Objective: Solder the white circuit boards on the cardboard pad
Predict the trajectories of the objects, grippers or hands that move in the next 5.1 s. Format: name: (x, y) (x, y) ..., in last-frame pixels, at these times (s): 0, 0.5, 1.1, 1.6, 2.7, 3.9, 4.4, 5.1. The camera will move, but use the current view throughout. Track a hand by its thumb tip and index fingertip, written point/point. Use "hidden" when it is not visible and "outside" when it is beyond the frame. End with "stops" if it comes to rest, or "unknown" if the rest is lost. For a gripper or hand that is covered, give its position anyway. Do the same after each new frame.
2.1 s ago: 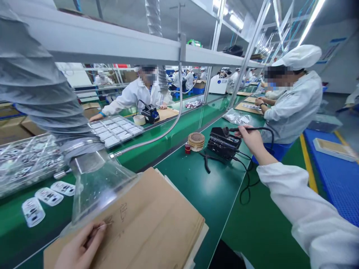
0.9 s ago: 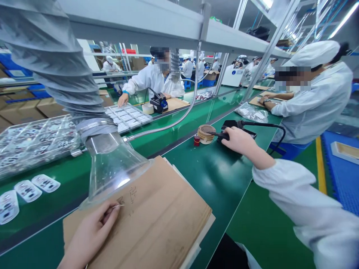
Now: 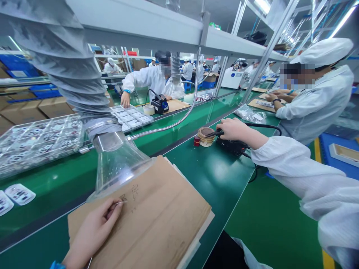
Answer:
black soldering iron: (224, 132) (239, 125) stops
black-handled wire cutters: hidden (209, 151) (206, 149) (205, 149) (207, 156) (161, 176) (181, 151) (182, 142)
right hand: (222, 135)/(220, 131) (209, 157)/(212, 154) (204, 154)/(210, 149) (205, 155)/(208, 151) (209, 161)/(213, 159) (161, 182)/(150, 173) (178, 145)/(180, 146) (181, 132)/(186, 136)

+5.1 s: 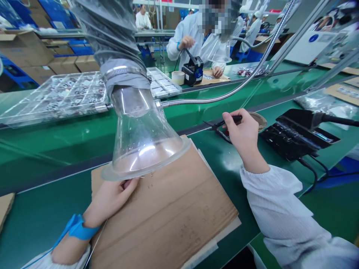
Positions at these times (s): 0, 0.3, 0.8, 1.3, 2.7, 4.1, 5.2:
black-handled wire cutters: (221, 127) (219, 128) (217, 131) (213, 145) (213, 145) (209, 111) (210, 112)
right hand: (224, 113)/(227, 119) (220, 115)/(222, 120) (234, 113)/(223, 118) (210, 155)/(213, 134) (218, 159)/(219, 139) (201, 109)/(211, 92) (201, 109)/(208, 101)

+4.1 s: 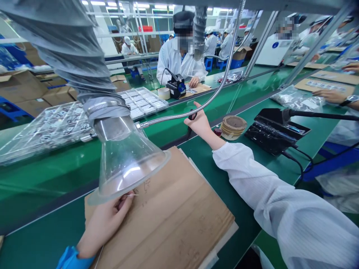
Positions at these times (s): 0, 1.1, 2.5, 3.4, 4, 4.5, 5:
right hand: (184, 120)/(191, 104) (185, 120)/(189, 112) (183, 119)/(192, 113) (185, 119)/(193, 113) (183, 119)/(192, 113) (184, 120)/(190, 115) (185, 119)/(191, 112)

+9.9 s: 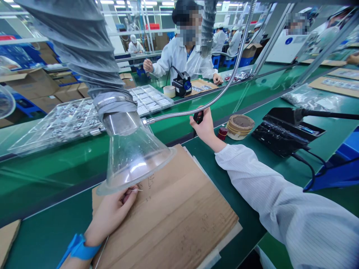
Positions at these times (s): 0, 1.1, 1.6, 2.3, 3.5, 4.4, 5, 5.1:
black-handled wire cutters: (198, 120) (205, 115) (204, 116) (208, 114) (213, 125) stops
right hand: (189, 117)/(198, 112) (197, 113)/(205, 108) (196, 113)/(205, 109) (198, 112)/(207, 108) (203, 125)/(216, 119) (201, 127)/(216, 122) (203, 127)/(218, 124) (204, 126)/(219, 123)

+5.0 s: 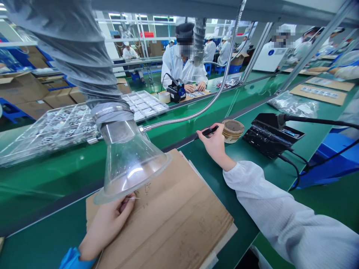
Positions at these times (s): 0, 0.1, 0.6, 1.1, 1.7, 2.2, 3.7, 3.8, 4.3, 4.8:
right hand: (197, 132)/(211, 128) (198, 131)/(212, 128) (200, 129)/(215, 126) (198, 131)/(212, 127) (192, 136)/(207, 129) (192, 137)/(206, 130) (197, 137)/(208, 130) (197, 137)/(208, 130) (195, 134)/(207, 127) (193, 135)/(204, 126)

